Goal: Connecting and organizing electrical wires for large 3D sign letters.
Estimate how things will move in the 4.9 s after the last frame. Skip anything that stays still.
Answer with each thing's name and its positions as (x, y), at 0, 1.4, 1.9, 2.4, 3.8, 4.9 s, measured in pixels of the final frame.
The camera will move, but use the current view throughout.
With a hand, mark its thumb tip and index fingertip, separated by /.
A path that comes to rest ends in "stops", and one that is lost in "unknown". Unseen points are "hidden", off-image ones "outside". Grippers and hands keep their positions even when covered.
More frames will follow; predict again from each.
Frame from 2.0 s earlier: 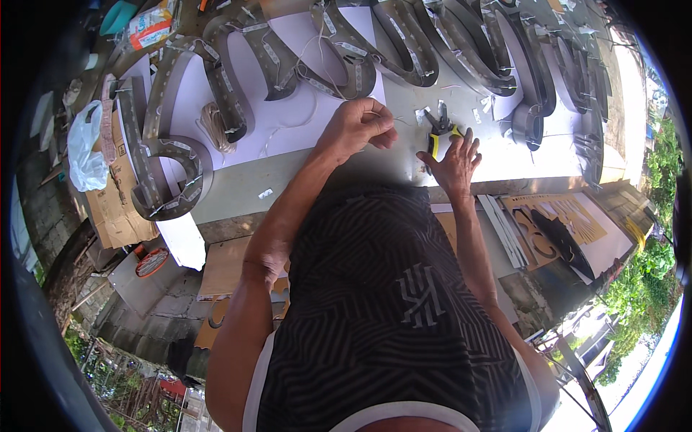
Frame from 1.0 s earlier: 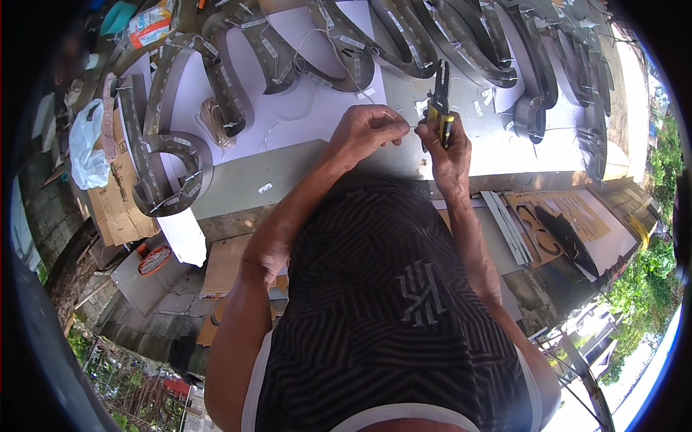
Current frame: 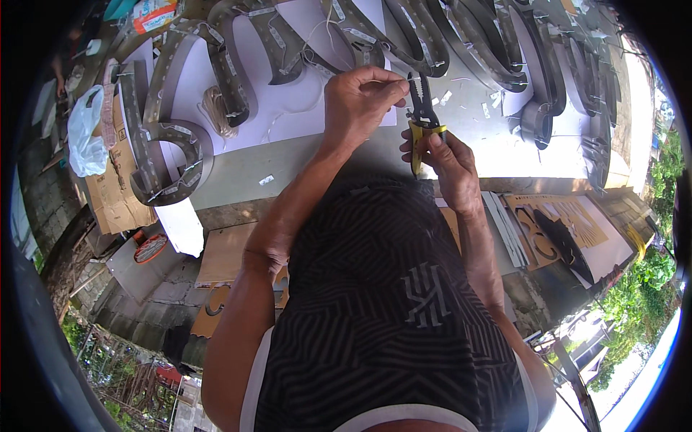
yellow-handled wire stripper: (424, 121) (419, 118) (432, 128) (460, 136) (443, 112) (432, 124)
short thin white wire: (402, 81) (398, 86) (405, 87) (416, 94) (419, 133) (414, 135)
left hand: (406, 84)/(402, 80) (402, 91)/(400, 87) (420, 93)/(418, 95) (430, 105)/(431, 108) (413, 137)/(415, 127) (409, 134)/(408, 127)
right hand: (437, 132)/(413, 133) (416, 137)/(420, 138) (426, 147)/(434, 140) (462, 147)/(438, 149) (423, 138)/(427, 138) (426, 145)/(435, 123)

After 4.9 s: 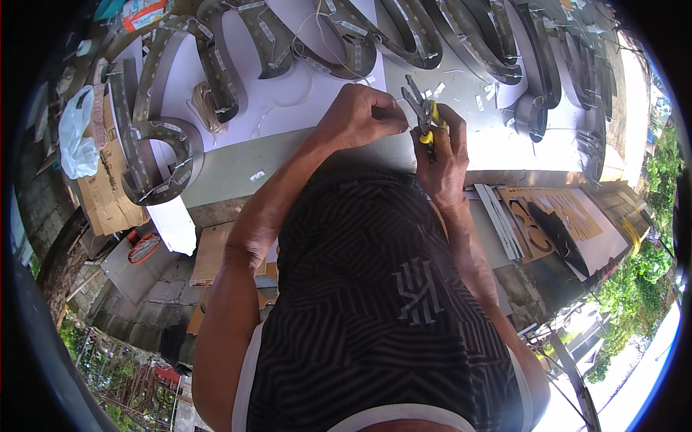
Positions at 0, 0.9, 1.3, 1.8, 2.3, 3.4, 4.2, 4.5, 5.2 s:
yellow-handled wire stripper: (425, 117) (442, 114) (434, 119) (436, 112) (434, 99) (423, 97) (433, 102) (421, 128) (402, 130)
short thin white wire: (407, 127) (415, 122) (411, 130) (413, 109) (406, 131) (408, 118) (398, 108) stops
left hand: (402, 127)/(401, 120) (407, 125)/(409, 115) (403, 134)/(404, 125) (407, 111)/(409, 106) (398, 129)/(396, 124) (401, 132)/(405, 124) (390, 102)/(390, 99) (387, 94)/(387, 94) unknown
right hand: (419, 138)/(428, 115) (432, 129)/(422, 125) (417, 135)/(427, 117) (423, 130)/(417, 129) (415, 120)/(417, 115) (420, 125)/(422, 122) (445, 111)/(425, 112) (430, 142)/(416, 139) (417, 146)/(406, 143)

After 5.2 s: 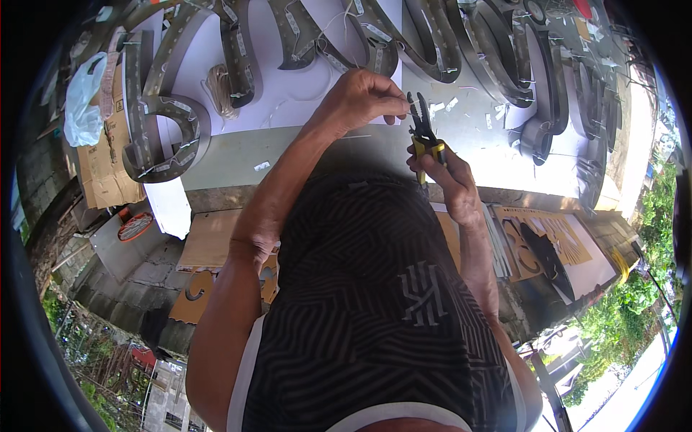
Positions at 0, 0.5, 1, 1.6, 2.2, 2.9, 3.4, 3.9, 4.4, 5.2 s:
yellow-handled wire stripper: (424, 138) (422, 138) (423, 139) (429, 141) (433, 140) (465, 127) stops
short thin white wire: (412, 112) (410, 115) (411, 116) (418, 117) (433, 117) (404, 139) (416, 138) (407, 125) (408, 128) (404, 132)
right hand: (428, 155)/(416, 151) (424, 160)/(417, 156) (422, 161)/(421, 157) (424, 160)/(430, 154) (433, 153)/(415, 161) (427, 137)/(433, 115) (430, 137)/(423, 126) (415, 128)/(414, 135) (420, 142)/(419, 126) (410, 134)/(405, 141)

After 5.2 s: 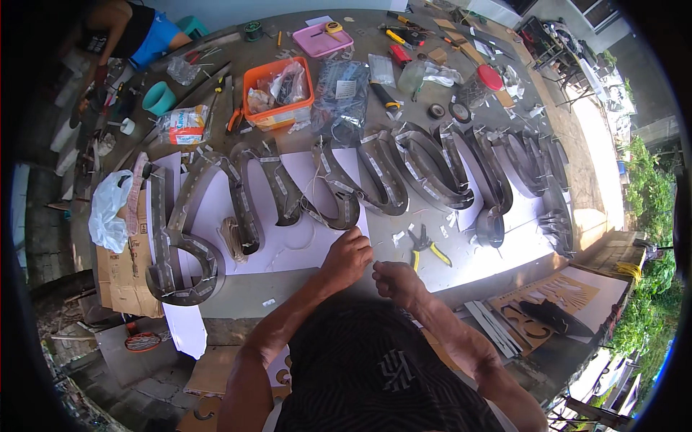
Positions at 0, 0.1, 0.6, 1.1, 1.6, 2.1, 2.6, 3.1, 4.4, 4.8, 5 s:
yellow-handled wire stripper: (423, 245) (423, 245) (423, 245) (423, 245) (423, 245) (423, 245) (423, 245) (423, 245) (355, 262) (482, 274) (546, 229)
short thin white wire: (374, 260) (372, 258) (383, 256) (391, 250) (393, 258) hidden hidden hidden hidden hidden hidden
left hand: (370, 257)/(366, 257) (370, 256)/(366, 256) (381, 251)/(374, 251) (388, 254)/(383, 253) (388, 257)/(385, 258) (389, 269)/(399, 250) (488, 305)/(489, 298) (501, 277)/(498, 274) (356, 275)/(347, 287) (469, 280)/(463, 284) (535, 242)/(529, 243)
right hand: (379, 261)/(377, 267) (380, 260)/(378, 265) (390, 253)/(383, 259) (399, 258)/(397, 254) (395, 261)/(397, 263) (424, 293)/(420, 291) (469, 313)/(464, 315) (481, 333)/(476, 336) (545, 280)/(541, 283) (549, 273)/(549, 275) (558, 268)/(557, 269)

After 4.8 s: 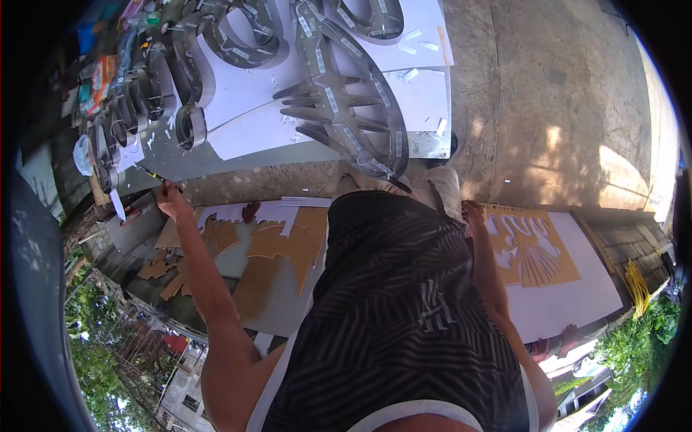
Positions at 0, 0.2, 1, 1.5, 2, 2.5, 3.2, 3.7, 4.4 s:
yellow-handled wire stripper: (158, 178) (156, 146) outside hidden hidden hidden hidden hidden hidden
left hand: (169, 179)/(174, 181) (175, 154)/(175, 155) outside outside unknown
right hand: (463, 200)/(461, 203) (494, 201)/(492, 203) (531, 191)/(527, 191) (559, 108)/(555, 110) (559, 28)/(555, 31) unknown

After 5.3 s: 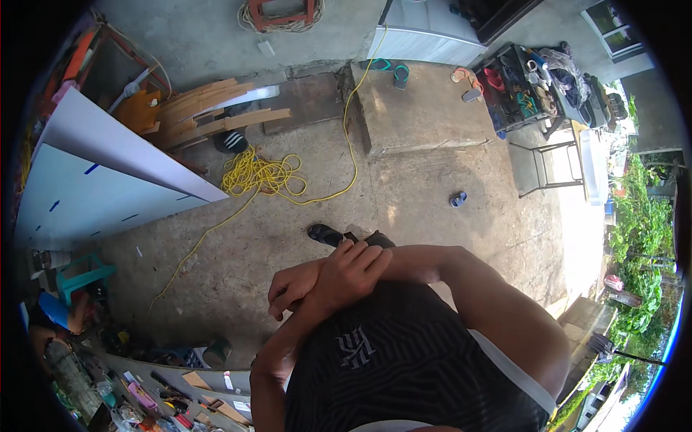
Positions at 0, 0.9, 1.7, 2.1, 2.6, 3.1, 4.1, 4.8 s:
left hand: (379, 267)/(387, 252) (379, 246)/(370, 239) (346, 227)/(340, 217) (230, 248)/(215, 233) (165, 293)/(163, 291) (149, 298)/(149, 297) (144, 280)/(147, 281) (115, 278)/(117, 276)
right hand: (272, 302)/(276, 305) (275, 298)/(283, 304) (268, 301)/(275, 310) (171, 285)/(172, 288) unknown

